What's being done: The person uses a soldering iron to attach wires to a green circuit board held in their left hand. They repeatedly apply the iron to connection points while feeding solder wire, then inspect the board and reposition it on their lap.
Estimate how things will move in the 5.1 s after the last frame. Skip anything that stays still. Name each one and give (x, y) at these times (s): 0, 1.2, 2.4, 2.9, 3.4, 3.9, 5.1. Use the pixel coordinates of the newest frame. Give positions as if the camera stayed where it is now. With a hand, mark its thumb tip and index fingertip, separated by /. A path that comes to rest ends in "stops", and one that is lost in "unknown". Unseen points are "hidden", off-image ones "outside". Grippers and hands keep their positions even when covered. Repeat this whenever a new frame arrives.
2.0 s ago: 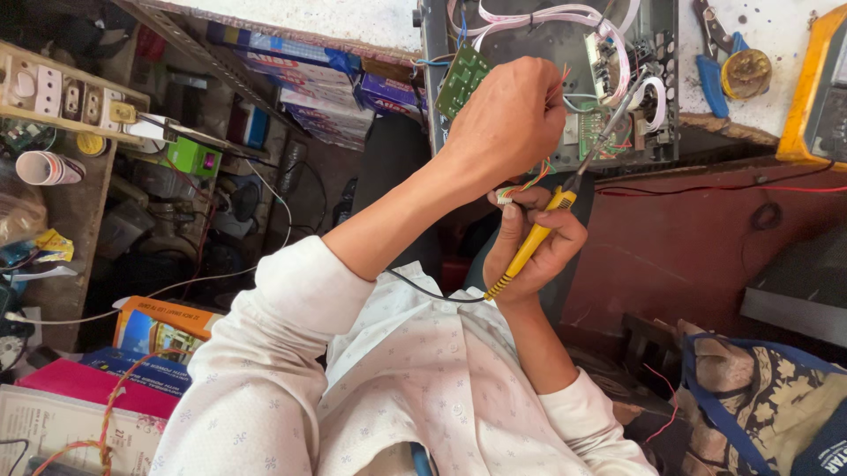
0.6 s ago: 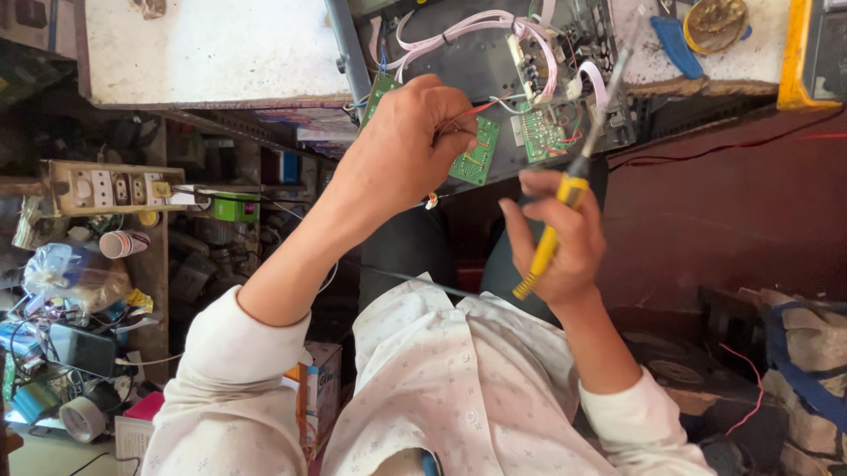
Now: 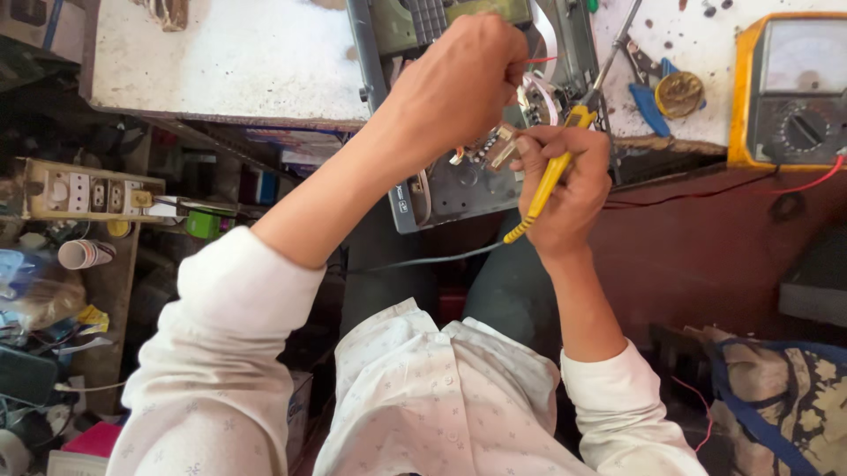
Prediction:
yellow soldering iron: (572, 135) (586, 122) (584, 119) (584, 121) (533, 190) (571, 210) (601, 256)
green circuit board: (470, 130) (472, 123) (470, 125) (472, 128) (440, 128) (450, 120) (455, 117)
thin red and orange wires: (532, 61) (539, 43) (538, 41) (536, 45) (484, 132) (482, 129) (494, 140)
left hand: (507, 86)/(499, 80) (524, 84)/(516, 73) (521, 80)/(518, 71) (520, 82)/(515, 76) (487, 143)/(481, 139) (475, 147)/(470, 140) (487, 149)/(491, 142)
right hand: (523, 141)/(551, 147) (542, 125)/(569, 134) (540, 127)/(567, 133) (534, 130)/(567, 134) (480, 182)/(518, 196) (522, 231)/(559, 222) (605, 247)/(605, 249)

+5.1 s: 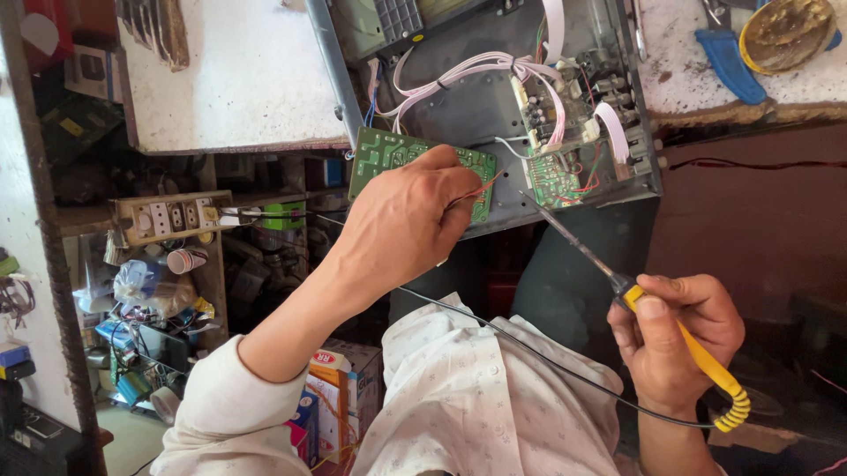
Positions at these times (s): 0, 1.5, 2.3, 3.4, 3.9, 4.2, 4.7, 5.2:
yellow soldering iron: (642, 304) (615, 311) (601, 301) (606, 302) (589, 307) (577, 306) (571, 310) (579, 308)
left hand: (465, 206)/(472, 195) (463, 204)/(460, 205) (462, 200)/(459, 200) stops
right hand: (649, 293)/(649, 293) (621, 308)/(618, 290) (605, 288)/(603, 299) (607, 288)/(613, 287) (591, 301)/(597, 294) (578, 305)/(580, 295) (573, 309)/(574, 299) (585, 309)/(585, 294)

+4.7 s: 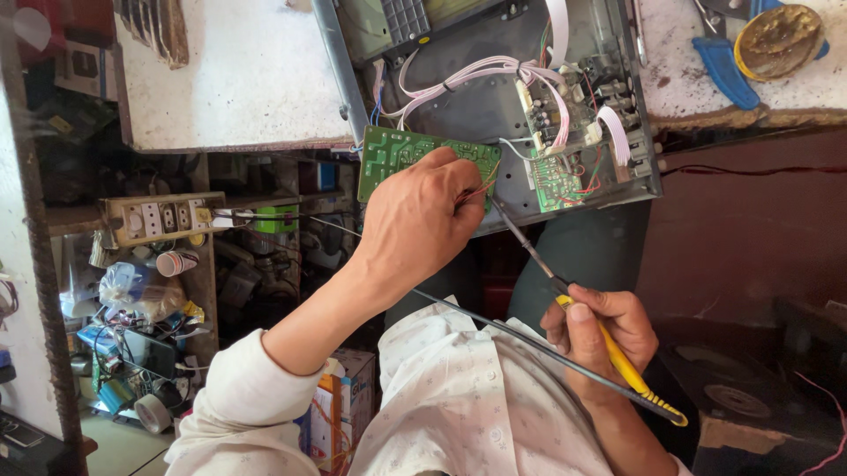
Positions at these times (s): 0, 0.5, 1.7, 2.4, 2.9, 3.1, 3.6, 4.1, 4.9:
yellow soldering iron: (576, 309) (583, 308) (614, 321) (580, 316) (565, 305) (560, 310) (557, 309) (571, 308) (633, 315)
right hand: (578, 309)/(578, 298) (590, 308)/(589, 294) (604, 326)/(619, 307) (579, 325)/(580, 300) (564, 314)/(571, 293) (557, 317)/(562, 298) (551, 319)/(555, 299) (566, 319)/(570, 299) (665, 332)/(649, 306)

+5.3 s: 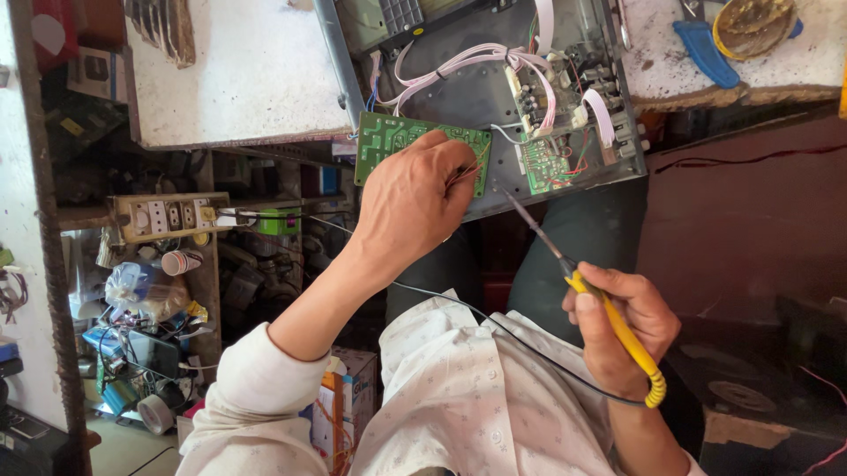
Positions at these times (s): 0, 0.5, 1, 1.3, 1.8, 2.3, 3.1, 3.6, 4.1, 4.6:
yellow soldering iron: (584, 288) (572, 282) (571, 280) (613, 296) (553, 177) (558, 158) outside (555, 176) (531, 175) (539, 180)
green circuit board: (422, 156) (422, 156) (421, 155) (419, 156) (408, 162) (399, 162) (403, 167) (395, 166) stops
thin red and orange wires: (466, 173) (464, 174) (464, 172) (456, 165) (439, 170) (450, 174) (457, 173) (450, 155) (451, 160) (448, 162)
round yellow flux tin: (754, 25) (754, 25) (754, 25) (754, 25) (754, 25) (754, 25) (778, 41) (502, 181) (485, 182) (484, 186)
left hand: (469, 176)/(462, 176) (467, 176)/(462, 177) (467, 176)/(459, 177) (466, 170)/(461, 166) (456, 171)/(450, 165) (447, 177)/(443, 174) (455, 176)/(449, 170) (454, 175)/(448, 166) (453, 174)/(453, 163) (453, 171)/(454, 161)
right hand: (585, 296)/(588, 273) (571, 290)/(572, 266) (571, 290)/(572, 266) (625, 307)/(627, 276) (501, 194)/(518, 188) (521, 171)/(523, 176) (728, 62)/(816, 16) (471, 205)/(521, 187) (461, 203)/(497, 188) (462, 203)/(503, 192)

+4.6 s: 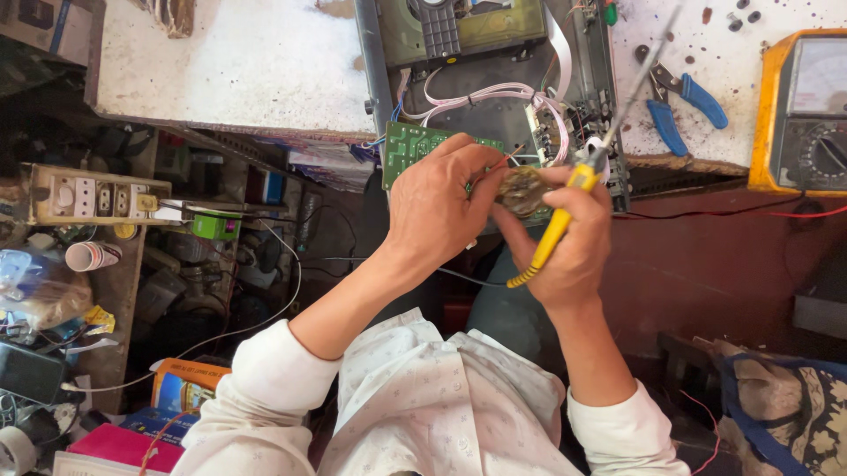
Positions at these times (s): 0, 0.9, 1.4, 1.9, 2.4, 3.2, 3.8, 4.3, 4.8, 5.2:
yellow soldering iron: (577, 189) (749, 189) (694, 269) (591, 283) (584, 282) (579, 290) (580, 290) (573, 288) (570, 289) (583, 291)
green circuit board: (443, 161) (457, 159) (461, 156) (460, 157) (460, 158) stops
round yellow flux tin: (524, 190) (720, 110) stops
left hand: (500, 173)/(499, 165) (496, 178)/(494, 177) (496, 179)/(497, 177) (496, 181)/(496, 181) stops
right hand: (494, 205)/(553, 194) (729, 168)/(741, 144) (711, 290)/(707, 266) (597, 276)/(598, 269) (590, 275)/(590, 270) (575, 284)/(581, 272) (584, 284)/(587, 274) (574, 281)/(579, 272) (569, 280)/(574, 270) (584, 283)/(588, 273)

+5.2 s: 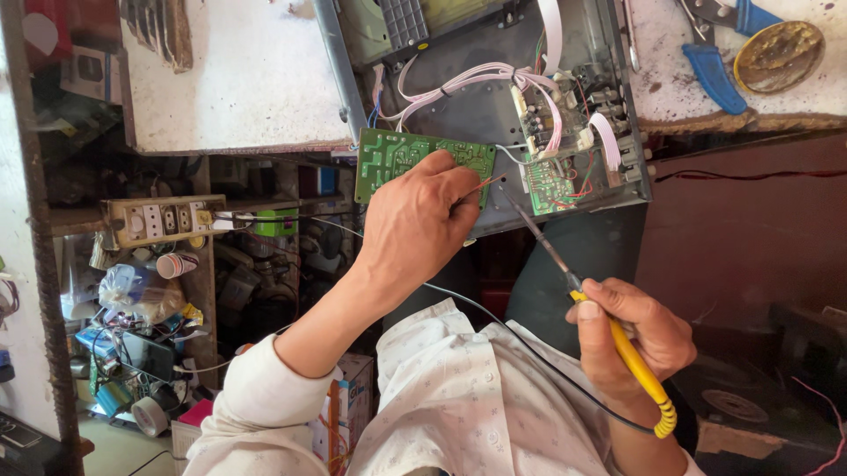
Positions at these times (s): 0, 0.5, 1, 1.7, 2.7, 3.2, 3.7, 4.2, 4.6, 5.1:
yellow soldering iron: (588, 305) (602, 308) (619, 271) (522, 177) (524, 177) (521, 182) (521, 185) (520, 187) (520, 185) (553, 212)
green circuit board: (425, 172) (424, 170) (421, 168) (418, 175) (413, 178) (411, 182) (411, 179) (409, 183) stops
thin red and orange wires: (480, 186) (480, 186) (477, 184) (448, 197) (440, 203) (447, 220) (438, 218) (430, 216) (432, 216) hidden
left hand: (470, 196)/(472, 194) (469, 195)/(469, 195) (467, 194)/(465, 197) (451, 212)/(454, 198) (447, 214)/(447, 204) (441, 227)/(456, 216) (441, 232)/(464, 225) (437, 225)/(430, 210) (436, 226)/(428, 212) (436, 219)/(436, 211)
right hand: (589, 296)/(593, 285) (613, 308)/(618, 297) (618, 299)/(603, 266) (465, 233)/(502, 183) (467, 233)/(502, 190) (465, 235)/(501, 195) (463, 237)/(501, 199) (459, 239)/(499, 201) (459, 239)/(499, 201) (496, 267)/(535, 197)

